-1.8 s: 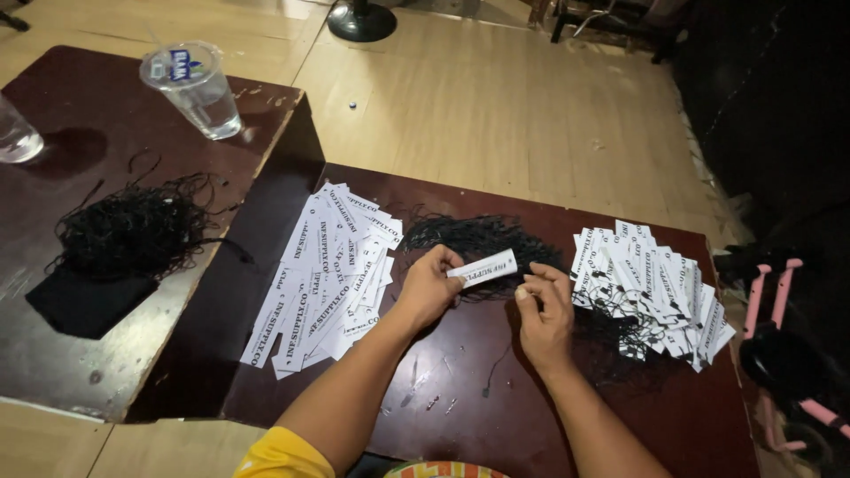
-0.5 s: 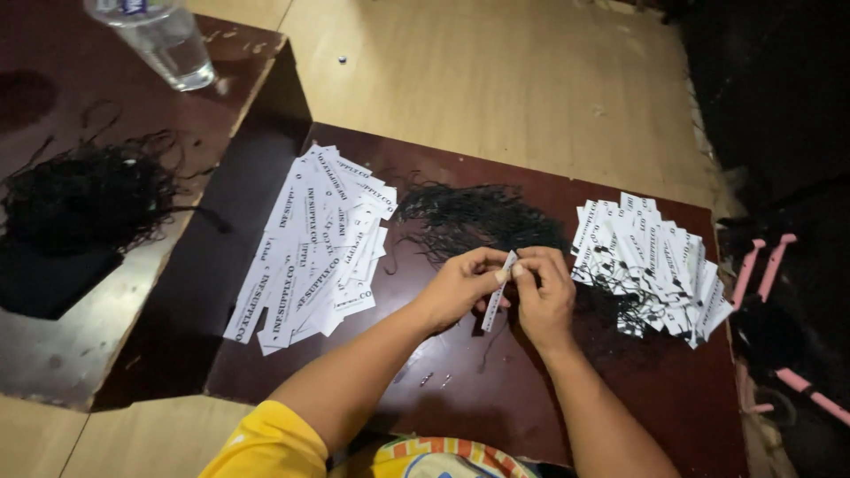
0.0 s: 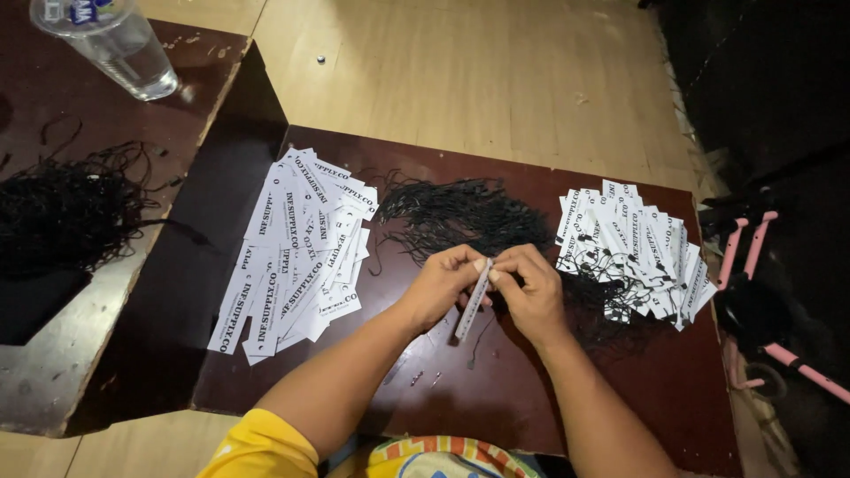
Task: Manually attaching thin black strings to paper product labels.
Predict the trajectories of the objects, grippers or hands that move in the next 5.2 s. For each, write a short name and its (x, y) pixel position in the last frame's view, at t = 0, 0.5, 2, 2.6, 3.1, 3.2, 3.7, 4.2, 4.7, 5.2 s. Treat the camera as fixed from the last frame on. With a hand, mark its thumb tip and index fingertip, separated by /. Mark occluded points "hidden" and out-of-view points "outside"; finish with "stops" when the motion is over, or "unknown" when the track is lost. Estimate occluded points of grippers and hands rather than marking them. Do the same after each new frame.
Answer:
white printed paper label: (474, 300) (468, 307) (679, 230) (666, 253) hidden hidden hidden hidden hidden hidden
thin black string: (482, 325) (483, 326) (612, 286) hidden hidden hidden hidden hidden hidden hidden
left hand: (484, 264)/(494, 265) (488, 273)/(489, 273) (474, 304)/(471, 300) (423, 229)/(421, 227) (424, 226)/(419, 224) (428, 229)/(422, 225) (449, 243)/(445, 237) (458, 252)/(457, 248) (398, 210)/(353, 208) (422, 221)/(408, 194)
right hand: (492, 270)/(493, 271) (489, 277)/(491, 281) (638, 246)/(648, 241) (629, 264)/(627, 268) (608, 256)/(612, 248) (559, 255)/(563, 245) (500, 269)/(505, 264) (505, 265)/(513, 269) (507, 265)/(501, 253) (502, 263)/(499, 259)

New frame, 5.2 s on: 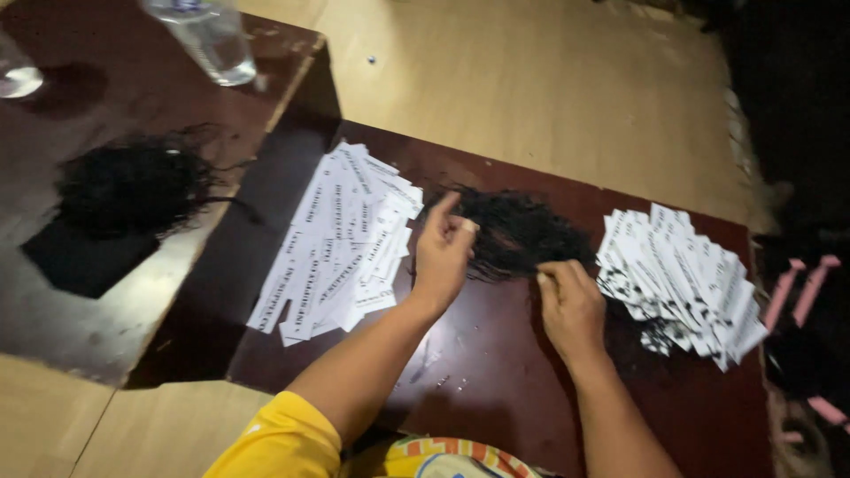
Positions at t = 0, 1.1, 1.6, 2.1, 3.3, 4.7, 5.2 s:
thin black string: hidden hidden hidden (522, 279) (577, 286) (510, 307) (505, 316)
left hand: (467, 224)/(454, 197) (502, 277)/(504, 263) (501, 277)/(499, 269) (502, 277)/(500, 265) (477, 238)/(481, 238) (512, 282)/(514, 270) (395, 210)/(364, 195)
right hand: (542, 275)/(539, 271) (526, 279)/(537, 279) (527, 285)/(538, 283) (529, 285)/(535, 278) (624, 274)/(621, 262) (514, 294)/(511, 287) (511, 288)/(509, 294)

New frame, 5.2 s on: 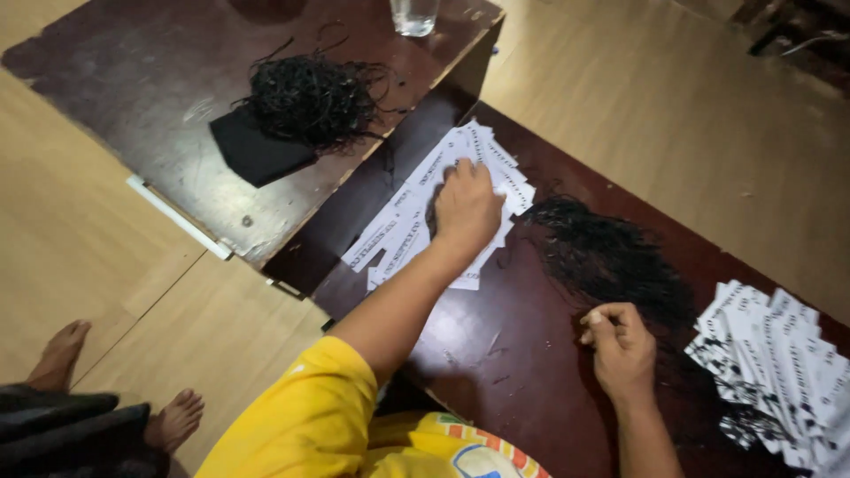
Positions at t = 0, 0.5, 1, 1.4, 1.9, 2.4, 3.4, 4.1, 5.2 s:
white printed paper label: hidden hidden hidden (487, 191) (524, 226) (592, 298) (590, 319) (574, 327) (744, 347)
thin black string: (580, 339) (575, 343) (576, 339) (577, 338) (587, 336) (610, 338) (616, 333) (595, 335) hidden
left hand: (503, 198)/(481, 175) (493, 191)/(470, 176) (468, 187)/(457, 185) (488, 182)/(483, 158) (518, 203)/(510, 193) (577, 284)/(573, 271) (612, 308)/(631, 296) (599, 303)/(599, 312) (599, 314)/(596, 315)
right hand: (598, 314)/(592, 319) (595, 316)/(589, 319) (593, 316)/(586, 319) (596, 316)/(589, 320) (611, 313)/(604, 316) (636, 311)/(630, 315) (639, 309)/(635, 322) (616, 316)/(621, 312) (785, 382)/(790, 365)

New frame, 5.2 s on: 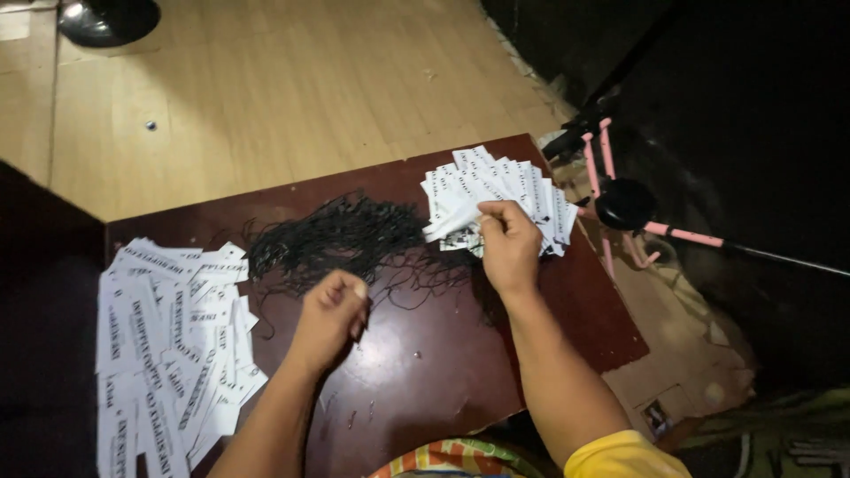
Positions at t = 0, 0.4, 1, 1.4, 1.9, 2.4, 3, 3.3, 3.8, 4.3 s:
white printed paper label: (456, 220) (449, 260) (456, 262) (512, 245) (500, 248) stops
left hand: (366, 292)/(366, 295) (396, 312)/(397, 311) (386, 299)/(387, 292) (419, 328)/(418, 299) (339, 270)/(342, 261) (351, 275)/(348, 266) (362, 287)/(354, 286) (357, 283)/(352, 283) (354, 278)/(357, 270) (365, 285)/(368, 278)
right hand: (488, 220)/(481, 207) (450, 277)/(458, 266) (454, 280)/(465, 262) (528, 241)/(511, 240) (502, 207)/(476, 200) (385, 275)/(380, 270) (379, 276)/(390, 276) (392, 267)/(391, 263) (375, 288)/(384, 293) (386, 294)/(396, 292)

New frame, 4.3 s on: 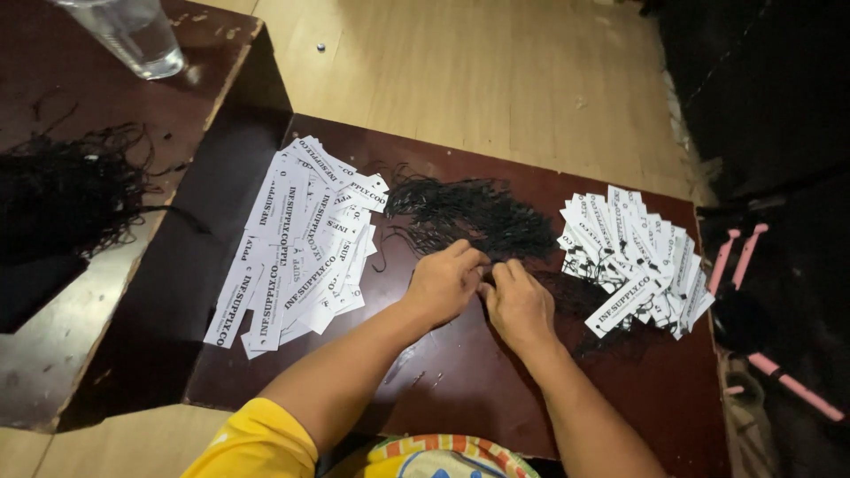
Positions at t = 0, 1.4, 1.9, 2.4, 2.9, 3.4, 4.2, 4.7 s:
thin black string: hidden (506, 284) (508, 282) (507, 285) (516, 292) (469, 292) (466, 309) (461, 304)
left hand: (478, 270)/(484, 265) (470, 254)/(476, 223) (474, 253)/(469, 248) (470, 250)/(466, 248) (444, 226)/(438, 226) (476, 255)/(482, 244) (482, 273)/(490, 257) (416, 213)/(412, 207)
right hand: (488, 287)/(500, 290) (519, 264)/(514, 257) (540, 262)/(537, 254) (546, 261)/(546, 253) (587, 261)/(598, 254) (508, 275)/(510, 265) (484, 279)/(486, 281) (494, 268)/(491, 278)

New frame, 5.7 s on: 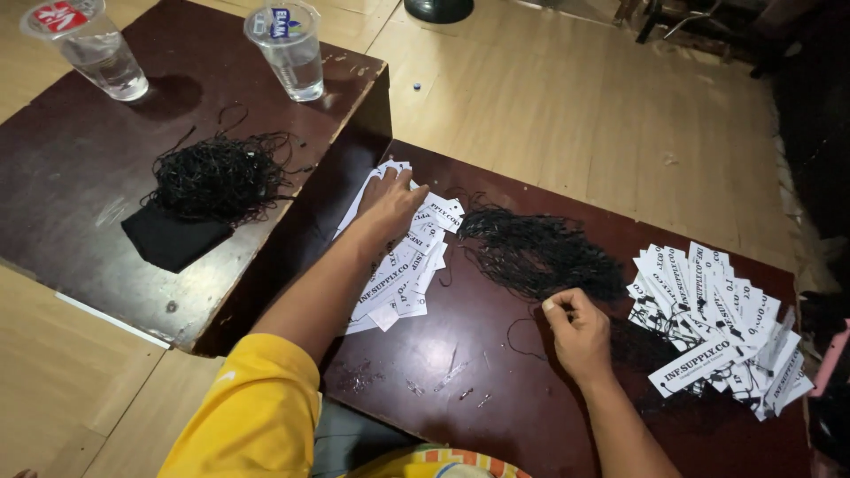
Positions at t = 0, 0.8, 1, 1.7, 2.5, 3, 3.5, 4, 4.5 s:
white printed paper label: hidden hidden hidden (416, 210) (447, 238) (528, 294) (534, 315) (537, 320) (532, 322)
thin black string: (515, 328) (514, 328) (513, 327) (512, 326) (516, 329) (535, 335) stops
left hand: (415, 201)/(424, 194) (420, 196)/(419, 192) (423, 203)/(421, 195) (409, 207)/(411, 204) (446, 225)/(444, 206) (531, 278)/(539, 264) (550, 298)/(557, 288) (554, 302)/(563, 293) (550, 297)/(559, 294)
right hand: (551, 303)/(550, 305) (551, 302)/(549, 305) (551, 302)/(550, 304) (550, 301)/(549, 302) (555, 299)/(550, 303) (566, 296)/(560, 301) (567, 299)/(561, 298) (569, 299)/(566, 299) (561, 301)/(559, 302)

